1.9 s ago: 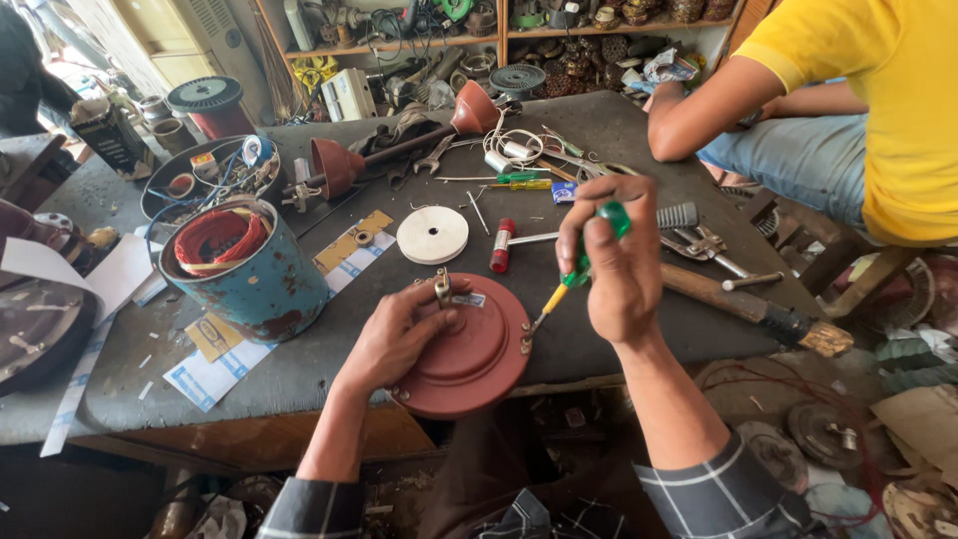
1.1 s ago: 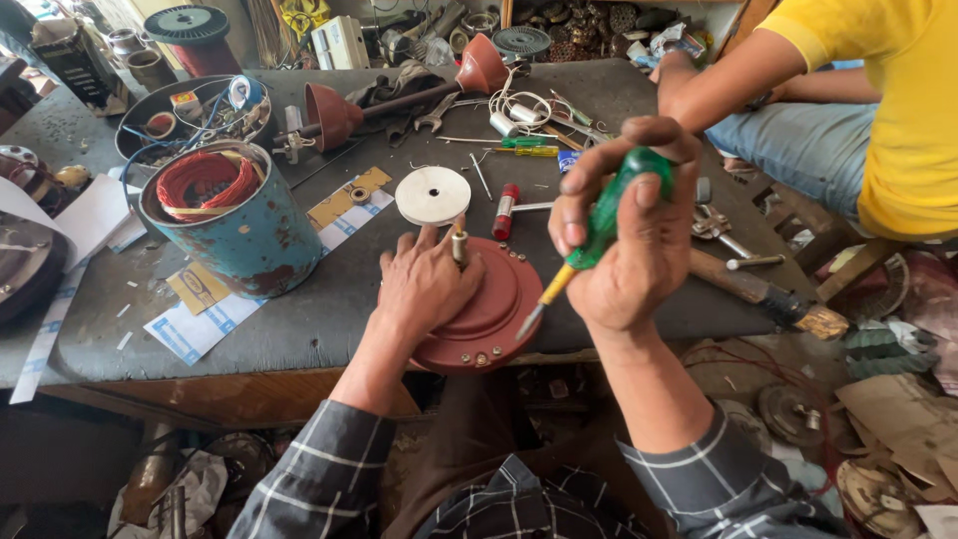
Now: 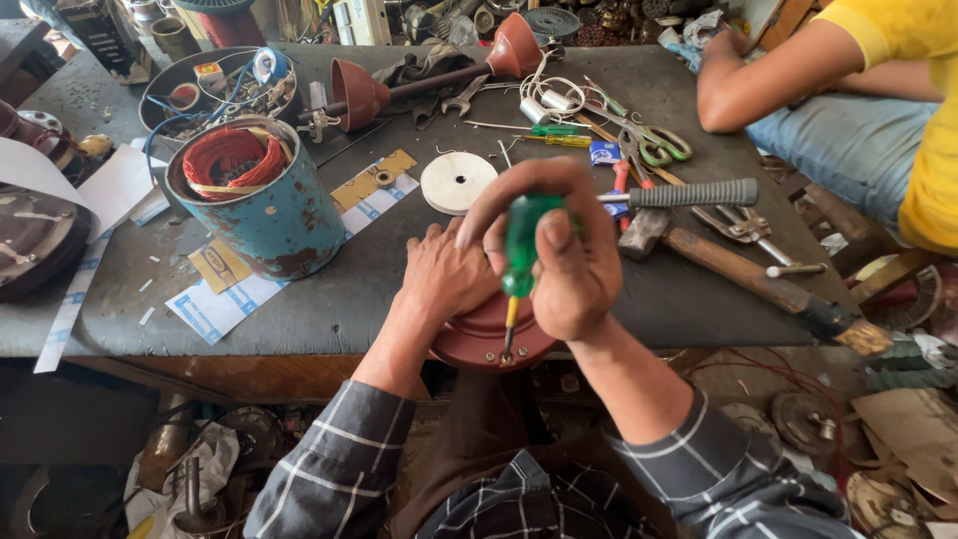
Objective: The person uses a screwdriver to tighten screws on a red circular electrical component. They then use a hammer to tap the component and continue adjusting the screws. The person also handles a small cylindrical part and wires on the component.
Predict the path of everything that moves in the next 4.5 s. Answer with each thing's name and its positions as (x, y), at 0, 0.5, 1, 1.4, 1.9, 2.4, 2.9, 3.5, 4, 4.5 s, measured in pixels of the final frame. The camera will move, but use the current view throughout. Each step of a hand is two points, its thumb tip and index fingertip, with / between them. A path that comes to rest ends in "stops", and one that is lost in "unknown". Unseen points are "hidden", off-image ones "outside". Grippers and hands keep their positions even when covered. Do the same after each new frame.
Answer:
red circular fan motor housing: (491, 304) (486, 308) (493, 279) (506, 298) stops
green-handled screwdriver with yellow shaft sleeve: (518, 280) (525, 270) (536, 265) (609, 264) (615, 233) (609, 217) (614, 257) (675, 259) (688, 264) (713, 253)
left hand: (514, 259)/(487, 224) (513, 259)/(497, 239) (503, 246)/(466, 210) (512, 244)/(484, 204) (517, 255)/(492, 205) (511, 254)/(488, 202) (515, 264)/(488, 205) (513, 269)/(520, 226) (536, 276)/(511, 193) (532, 250)/(500, 209)
right hand: (563, 224)/(514, 208) (539, 220)/(522, 178) (562, 233)/(505, 235) (669, 185)/(609, 232) (672, 233)/(634, 250) (694, 186)/(643, 231) (676, 244)/(666, 239) (788, 214)/(715, 202) (798, 211)/(712, 189) (838, 206)/(770, 167)

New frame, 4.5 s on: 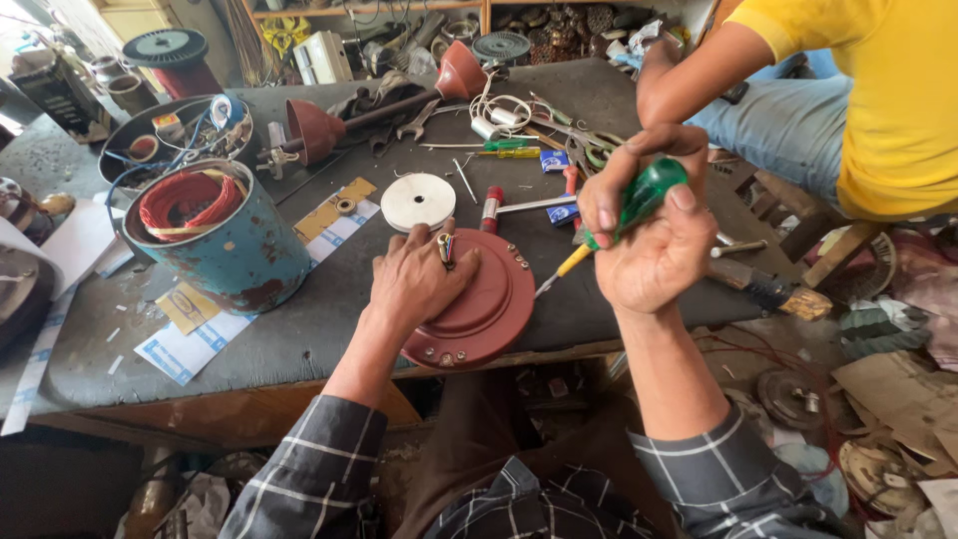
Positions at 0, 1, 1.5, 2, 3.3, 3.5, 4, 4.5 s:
green-handled screwdriver with yellow shaft sleeve: (602, 235) (503, 266) (488, 279) (456, 275) (460, 256) (463, 249) (471, 231) (496, 260)
right hand: (683, 184)/(637, 159) (547, 209)/(511, 176) (537, 224)/(483, 211) (447, 252)/(423, 198) (481, 232)/(462, 286) (548, 216)/(534, 274) (527, 212)/(495, 250) (561, 207)/(522, 253)

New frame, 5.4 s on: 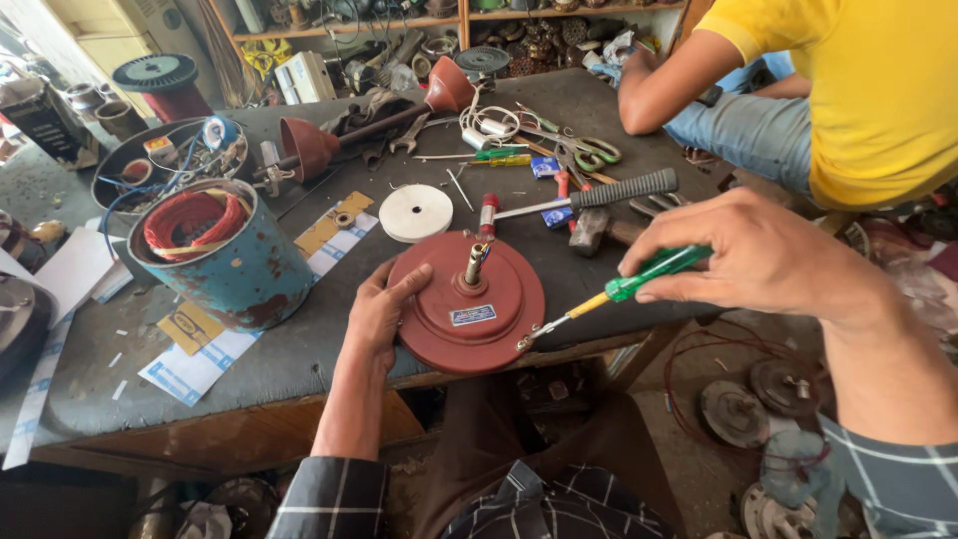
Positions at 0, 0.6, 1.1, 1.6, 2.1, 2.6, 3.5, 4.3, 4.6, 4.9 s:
red circular fan motor housing: (465, 302) (474, 287) (471, 281) (464, 277) (461, 270) (464, 275) (468, 286) (468, 261) stops
green-handled screwdriver with yellow shaft sleeve: (617, 290) (620, 284) (593, 287) (592, 288) (651, 327) (596, 288) (544, 271) (574, 268) (582, 338) (573, 336)
left hand: (425, 269)/(417, 255) (413, 257)/(398, 241) (414, 267)/(396, 240) (420, 276)/(400, 236) stops
right hand: (642, 304)/(621, 271) (638, 297)/(612, 270) (640, 305)/(591, 288) (646, 310)/(578, 288) (705, 346)/(641, 323) (624, 305)/(603, 295) (535, 308)/(552, 270) (585, 290)/(573, 251) (618, 368)/(595, 333) (607, 367)/(581, 334)

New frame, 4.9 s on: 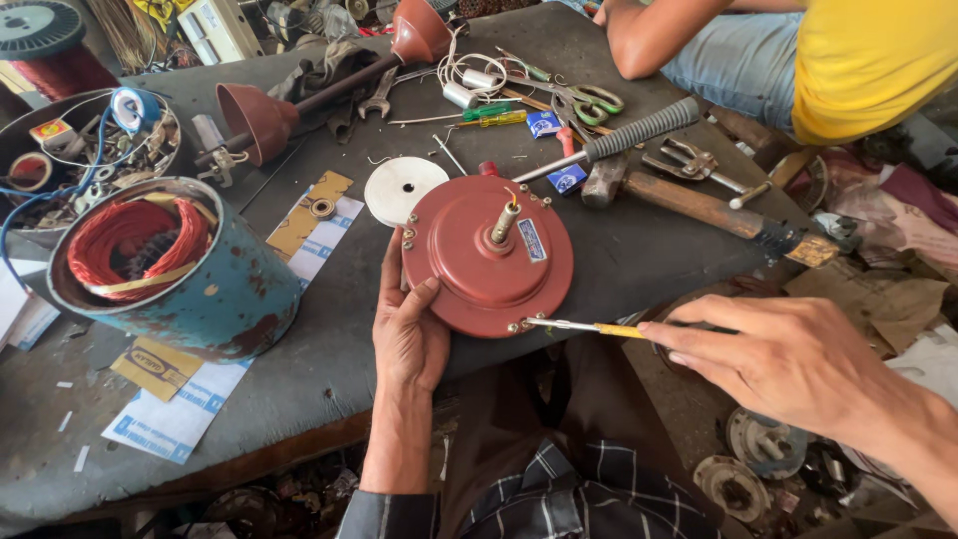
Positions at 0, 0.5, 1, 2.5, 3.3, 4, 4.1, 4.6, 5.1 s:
green-handled screwdriver with yellow shaft sleeve: (636, 332) (638, 322) (590, 305) (623, 272) (550, 268) (553, 205) (552, 213) (583, 293) (553, 290)
left hand: (436, 282)/(401, 227) (437, 281)/(403, 228) (433, 276)/(402, 228) (417, 277)/(373, 240) (414, 271)/(379, 231) (423, 269)/(371, 236) (426, 266)/(370, 235) (432, 271)/(389, 226) (431, 272)/(388, 230)
right hand: (682, 364)/(647, 329) (722, 345)/(636, 319) (670, 329)/(619, 300) (664, 314)/(651, 264) (533, 338)/(565, 273) (577, 244)/(560, 181) (576, 245)/(568, 191) (628, 317)/(601, 282) (594, 318)/(549, 285)

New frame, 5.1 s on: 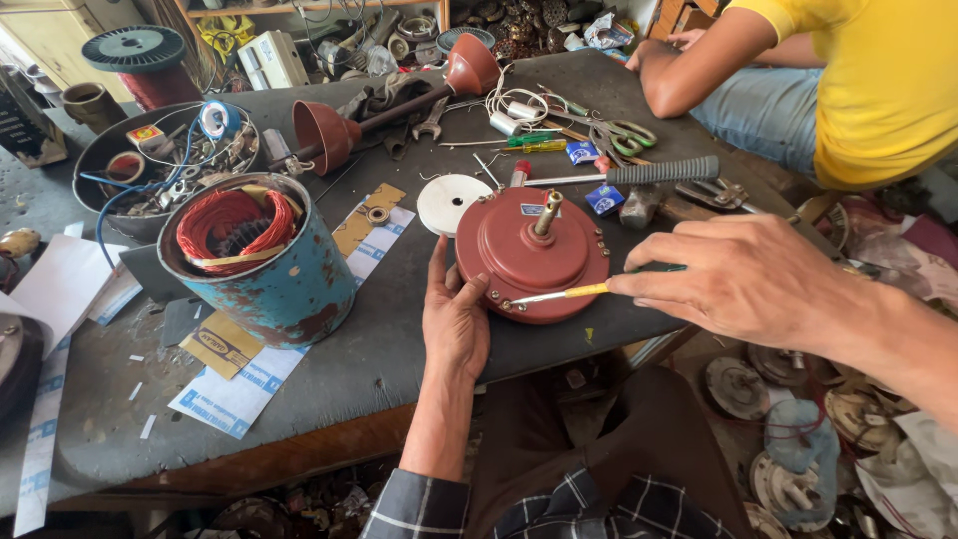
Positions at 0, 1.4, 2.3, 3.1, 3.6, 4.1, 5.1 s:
green-handled screwdriver with yellow shaft sleeve: (606, 287) (440, 242) (465, 264) (670, 226) (740, 225) stops
right hand: (643, 313)/(604, 283) (533, 257)/(526, 248) (548, 259)/(551, 250) (645, 236)/(643, 206) (541, 220)/(547, 204) (550, 228)/(540, 187) (544, 215)/(539, 194)

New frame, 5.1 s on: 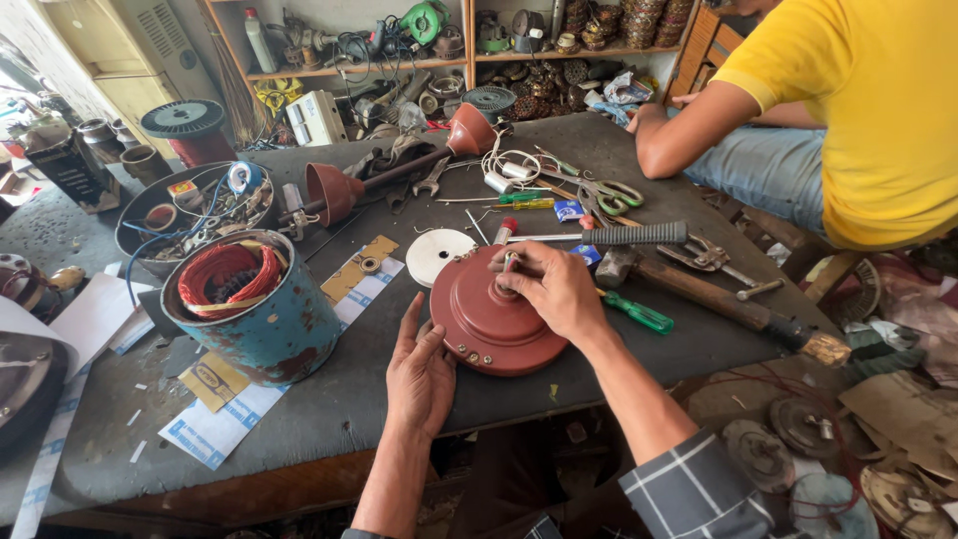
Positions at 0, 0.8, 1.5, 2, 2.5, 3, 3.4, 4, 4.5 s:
red circular fan motor housing: (498, 310) (498, 310) (498, 309) (500, 311) (500, 311) (510, 324) (516, 439) (521, 463) (534, 463)
left hand: (437, 327)/(423, 293) (435, 328)/(421, 294) (434, 328)/(422, 294) (435, 327)/(422, 293) (436, 330)/(422, 296) (536, 414)/(412, 322) outside/(520, 393) outside/(603, 437) (514, 535)/(518, 410)
right hand: (499, 277)/(498, 257) (520, 280)/(499, 239) (478, 287)/(503, 253) (511, 280)/(488, 250) (487, 260)/(492, 250) (570, 192)/(543, 230) (596, 233)/(557, 325) (591, 292)/(544, 394) (729, 184)/(653, 312)

